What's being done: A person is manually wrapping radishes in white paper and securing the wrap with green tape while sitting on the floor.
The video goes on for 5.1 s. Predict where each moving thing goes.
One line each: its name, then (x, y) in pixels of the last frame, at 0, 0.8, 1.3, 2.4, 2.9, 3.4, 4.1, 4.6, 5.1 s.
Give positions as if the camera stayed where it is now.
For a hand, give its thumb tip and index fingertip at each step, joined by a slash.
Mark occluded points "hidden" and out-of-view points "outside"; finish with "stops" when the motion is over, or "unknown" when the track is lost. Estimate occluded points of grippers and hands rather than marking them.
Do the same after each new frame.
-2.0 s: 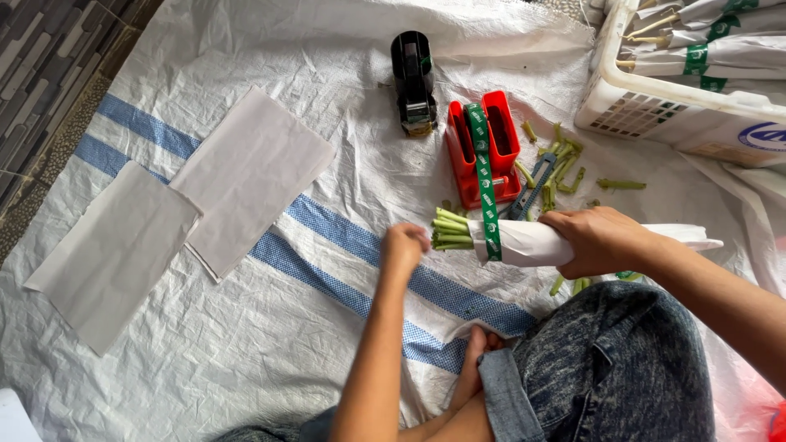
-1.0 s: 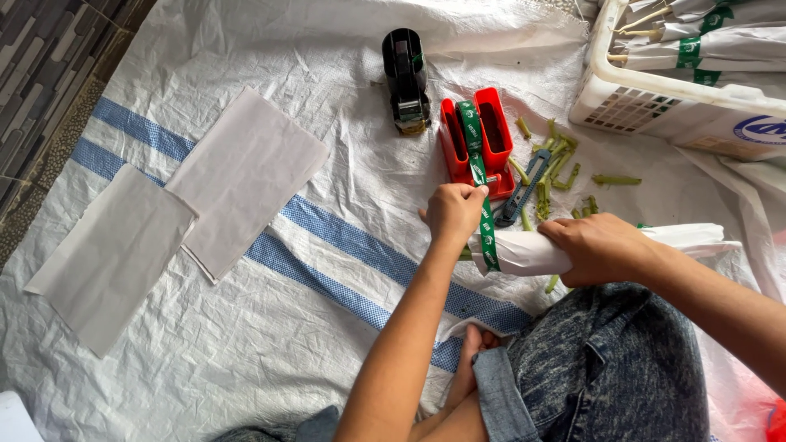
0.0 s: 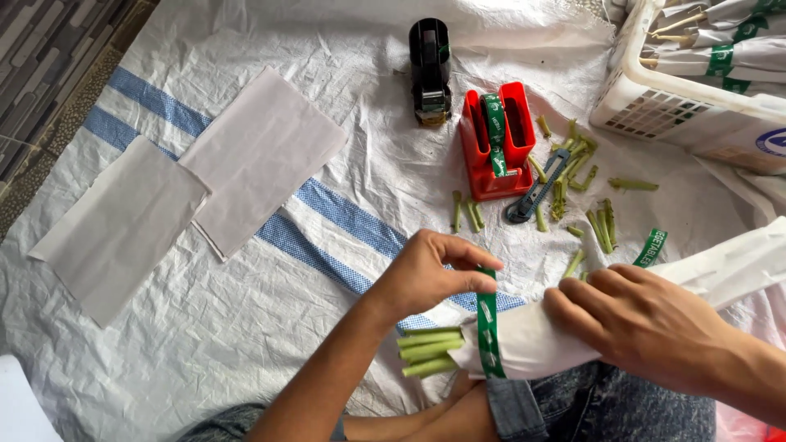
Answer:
radish wrapped in white paper: (589, 317) (630, 345) (617, 358) (551, 346) (533, 259) (525, 249) (538, 252) (554, 270) (544, 167)
green printed tape strip: (488, 329) (572, 315) (552, 297) (527, 269) (557, 180) (609, 205) (614, 215) (646, 283) (610, 218)
left hand: (489, 291)/(499, 265) (502, 333)/(519, 311) (509, 327)/(509, 328) (486, 291)/(488, 294) (521, 313)/(482, 250) (511, 283)/(528, 243) (470, 337)/(475, 320) (463, 308)/(460, 294) (486, 223)/(490, 217)
right hand: (588, 332)/(554, 290) (643, 428)/(599, 327) (627, 404)/(582, 358) (552, 386)/(511, 335) (543, 271)/(505, 236) (541, 247)/(536, 238) (539, 334)/(512, 258) (556, 301)/(526, 268) (537, 174)/(536, 172)

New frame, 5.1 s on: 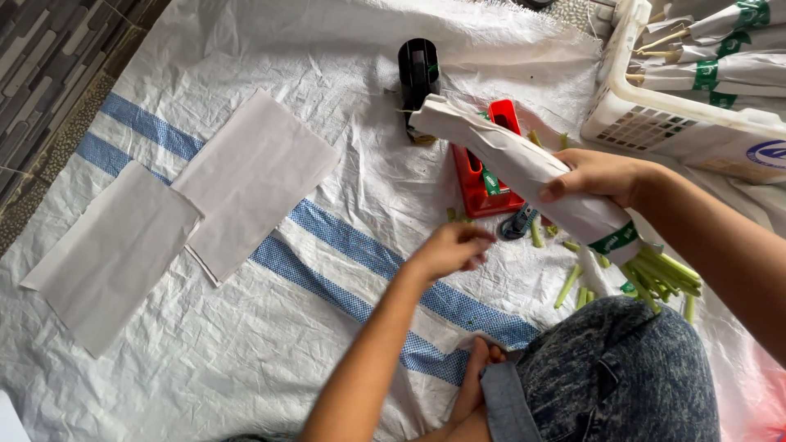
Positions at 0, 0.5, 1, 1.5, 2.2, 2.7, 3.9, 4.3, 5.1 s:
radish wrapped in white paper: (547, 187) (541, 179) (578, 254) (623, 261) (588, 259) (573, 240) (588, 257) (593, 274) (602, 284)
green printed tape strip: (615, 239) (613, 237) (664, 341) (735, 363) (687, 306) (652, 284) (687, 293) (703, 305) (693, 315)
green printed tape strip: hidden hidden (533, 260) (513, 225) (494, 224) (494, 227) (502, 229) (508, 247) (507, 263)
left hand: (487, 242)/(491, 236) (499, 226)/(513, 206) (525, 245)/(537, 245) (517, 251)/(523, 249) (498, 259)/(501, 256) (497, 270)/(490, 263) (477, 244)/(476, 231) (495, 208)/(492, 223) (507, 229)/(506, 224)
right hand: (539, 194)/(538, 191) (538, 189)/(535, 192) (595, 267)/(558, 256) (644, 288)/(609, 256) (596, 291)/(575, 254) (575, 271)/(550, 232) (595, 288)/(564, 252) (610, 300)/(573, 271) (605, 305)/(576, 268)

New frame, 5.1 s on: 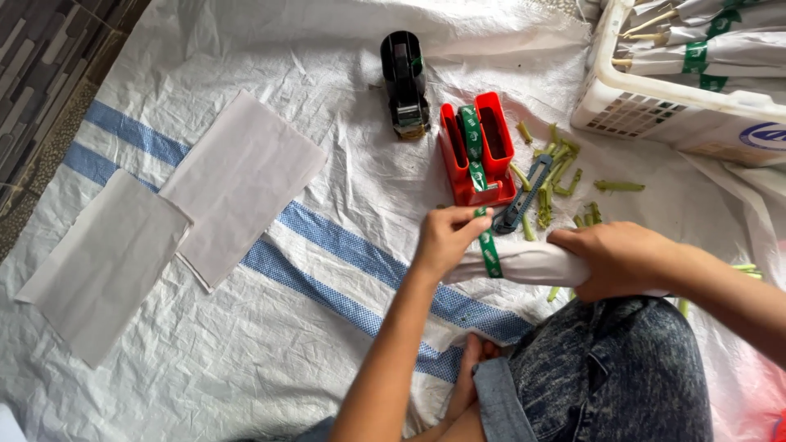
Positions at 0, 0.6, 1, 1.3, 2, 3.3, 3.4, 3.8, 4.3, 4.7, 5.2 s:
radish wrapped in white paper: (583, 266) (549, 343) (546, 367) (554, 368) (570, 369) (470, 400) (471, 402) (466, 399) (442, 330) (475, 300) (503, 276)
green printed tape strip: (664, 294) (648, 309) (654, 345) hidden hidden outside outside outside (502, 354) (563, 311) (617, 269)
green printed tape strip: (489, 252) (428, 407) (437, 425) (450, 379) (460, 352) (407, 342) (404, 341) (392, 331) (347, 325) (382, 309) (417, 303)
left hand: (487, 218)/(487, 213) (421, 372)/(423, 362) (434, 399)/(441, 387) (427, 391)/(455, 340) (446, 385)/(451, 401) (394, 340)/(412, 330) (383, 333)/(405, 342) (367, 321)/(393, 323) (318, 320)/(354, 311) (376, 328)/(394, 295) (543, 434)/(517, 385)
right hand: (587, 287)/(557, 252) (549, 372)/(502, 338) (546, 410)/(495, 353) outside/(531, 346) (563, 434)/(544, 366) (479, 388)/(443, 426) (478, 387)/(440, 426) (465, 354)/(416, 377) (448, 391)/(448, 299) (491, 336)/(477, 303) (534, 302)/(524, 294)

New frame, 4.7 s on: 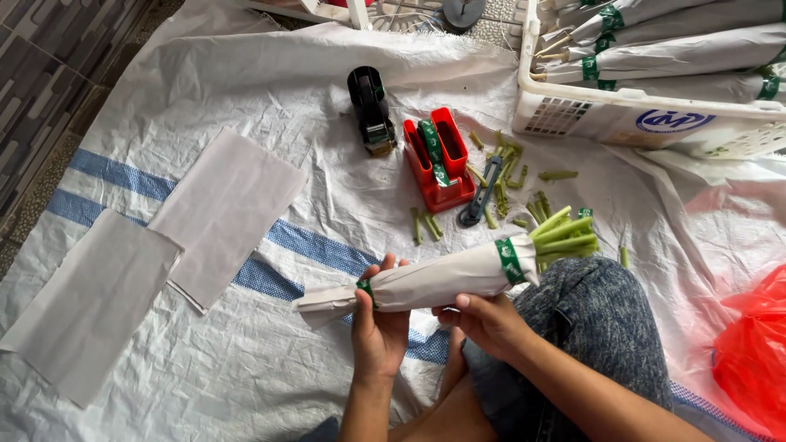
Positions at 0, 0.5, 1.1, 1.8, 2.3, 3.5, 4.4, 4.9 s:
radish wrapped in white paper: (445, 277) (463, 256) (686, 58) (683, 30) stops
green printed tape strip: (510, 260) (546, 225) outside outside hidden hidden hidden hidden
green printed tape strip: (365, 290) (395, 281) (608, 61) (625, 24) (625, 24) hidden hidden hidden
white paper sheet: (226, 215) (226, 215) (226, 215) (226, 215) (226, 215) (221, 213) (270, 238) (342, 296)
left hand: (361, 296)/(374, 270) (515, 385)/(488, 345) (462, 341)/(459, 340) (499, 384)/(476, 351) (524, 367)/(498, 343) (263, 230)/(254, 230) (307, 263)/(316, 253) (396, 352)/(392, 318)
right hand: (461, 301)/(447, 279) (491, 265)/(483, 262) (758, 34)/(711, 56) (709, 32)/(693, 36) (497, 173)/(515, 193) (385, 343)/(384, 342) (385, 356)/(380, 347) (417, 345)/(406, 333)

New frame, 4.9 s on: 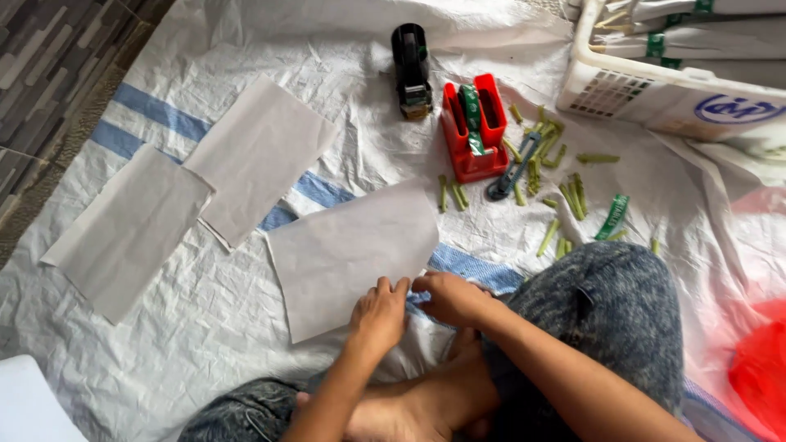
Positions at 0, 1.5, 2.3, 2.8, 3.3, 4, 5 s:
white paper sheet: (354, 255) (552, 253) stops
red plastic bag: (759, 368) (759, 368) (759, 368) (759, 368) (759, 368) hidden outside
left hand: (402, 316)/(401, 283) (548, 341)/(559, 333) (532, 324)/(539, 316) (533, 322)/(540, 317) (539, 328)/(551, 324) (537, 326)/(546, 324) (763, 440)/outside
right hand: (423, 309)/(413, 297) (650, 369)/(674, 342) outside outside outside unknown

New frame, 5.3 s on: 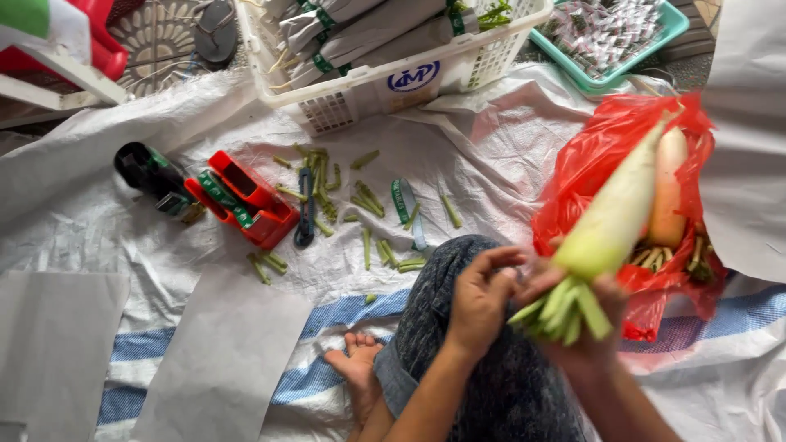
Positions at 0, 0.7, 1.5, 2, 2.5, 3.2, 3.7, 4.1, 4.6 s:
white radish with green stalks: (608, 227) (294, 423) (282, 404) (276, 403) (284, 399) (297, 399) (291, 400) (291, 400) (285, 401)
left hand: (514, 276)/(518, 249) (258, 424)/(308, 384) (256, 402)/(288, 381) (256, 401)/(277, 380) (261, 396)/(287, 372) (273, 390)/(309, 374) (267, 392)/(299, 376) (265, 395)/(298, 371) (256, 398)/(285, 376)
right hand: (602, 280)/(553, 238) (313, 340)/(304, 332) (280, 357)/(277, 356) (280, 342)/(270, 334) (277, 347)/(279, 346) (289, 305)/(293, 306) (282, 310)/(298, 316) (314, 265)/(303, 277) (287, 340)/(289, 342)

